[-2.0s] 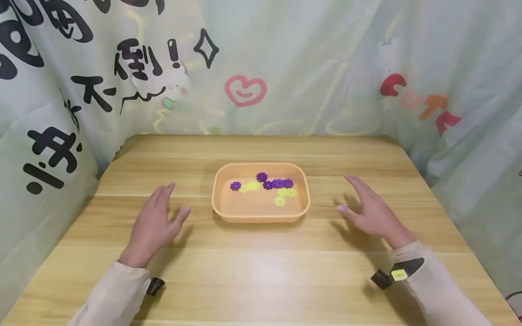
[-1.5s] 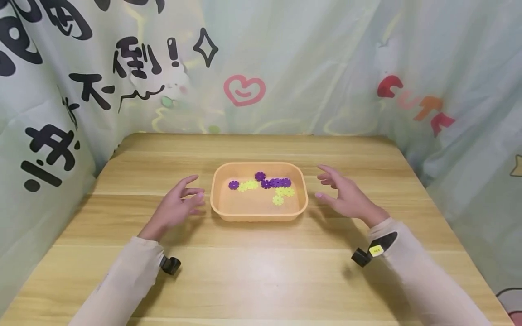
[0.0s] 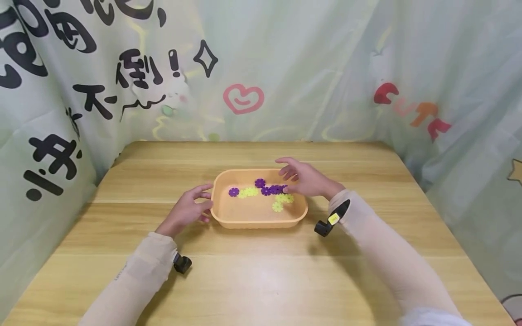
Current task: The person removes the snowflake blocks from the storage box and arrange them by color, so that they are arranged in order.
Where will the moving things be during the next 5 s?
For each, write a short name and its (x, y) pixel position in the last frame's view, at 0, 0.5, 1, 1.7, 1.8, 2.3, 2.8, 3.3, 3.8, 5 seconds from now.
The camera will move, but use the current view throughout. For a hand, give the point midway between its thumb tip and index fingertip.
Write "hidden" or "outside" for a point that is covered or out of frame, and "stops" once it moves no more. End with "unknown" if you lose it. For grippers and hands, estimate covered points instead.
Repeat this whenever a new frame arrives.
right hand: (284, 175) (273, 177) (265, 182) (260, 192) (258, 192) (254, 194) (258, 198) (257, 199) (258, 202) (260, 189)

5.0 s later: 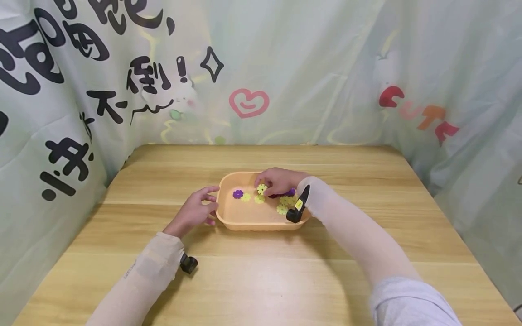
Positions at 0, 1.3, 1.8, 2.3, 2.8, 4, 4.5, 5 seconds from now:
yellow snowflake block: (262, 188) (286, 177) (298, 173) (311, 172) (322, 179) (331, 186) stops
right hand: (264, 192) (289, 180) (302, 176) (315, 175) (326, 180) (336, 188) (337, 189) (334, 186)

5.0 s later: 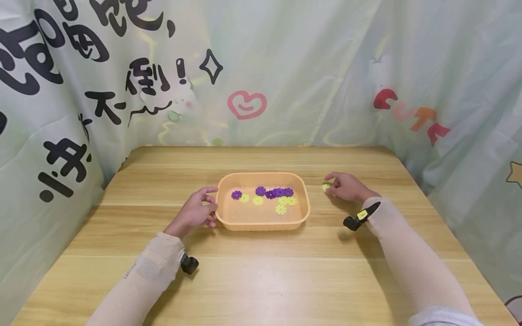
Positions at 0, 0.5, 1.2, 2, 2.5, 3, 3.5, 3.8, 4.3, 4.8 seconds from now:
right hand: (331, 186) (321, 179) (299, 176) (274, 187) (265, 197) (263, 202) (264, 203) (265, 203) (267, 201) (268, 197)

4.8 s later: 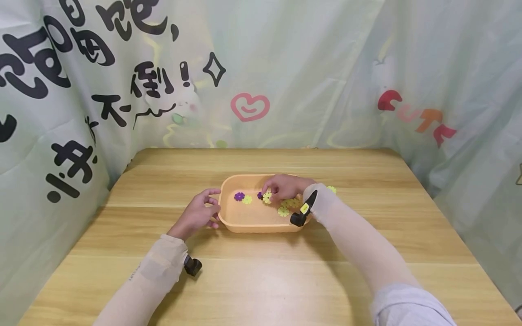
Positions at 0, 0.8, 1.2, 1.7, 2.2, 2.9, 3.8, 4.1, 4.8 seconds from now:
yellow snowflake block: (268, 197) (278, 187) (285, 184) (296, 179) (310, 176) (327, 179) (340, 187) stops
right hand: (271, 199) (280, 191) (288, 187) (299, 182) (313, 179) (331, 182) (345, 189) stops

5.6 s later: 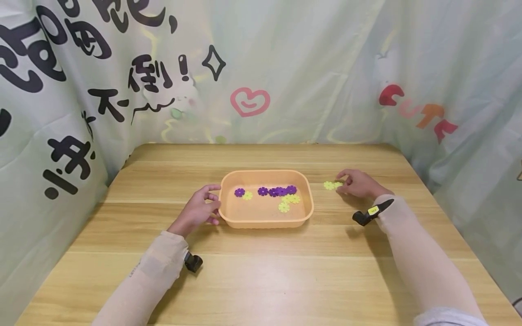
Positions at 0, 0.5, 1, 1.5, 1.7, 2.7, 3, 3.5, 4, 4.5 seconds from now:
right hand: (342, 185) (330, 175) (310, 171) (289, 175) (278, 181) (254, 195) (252, 196) (254, 197) stops

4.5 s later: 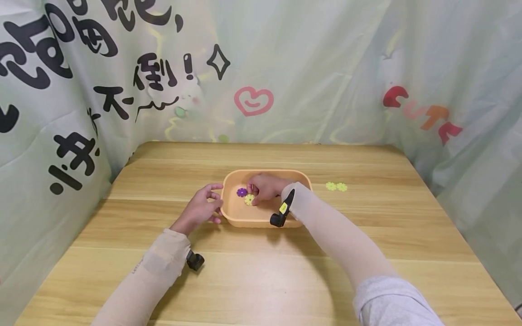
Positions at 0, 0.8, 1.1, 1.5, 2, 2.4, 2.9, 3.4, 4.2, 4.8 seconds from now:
yellow snowflake block: (249, 199) (264, 195) (270, 189) (279, 182) (288, 176) (301, 170) (319, 170) (331, 177) (346, 183) (353, 184)
right hand: (257, 200) (268, 192) (272, 187) (282, 181) (290, 177) (303, 173) (321, 172) (334, 179) (350, 185) (357, 186)

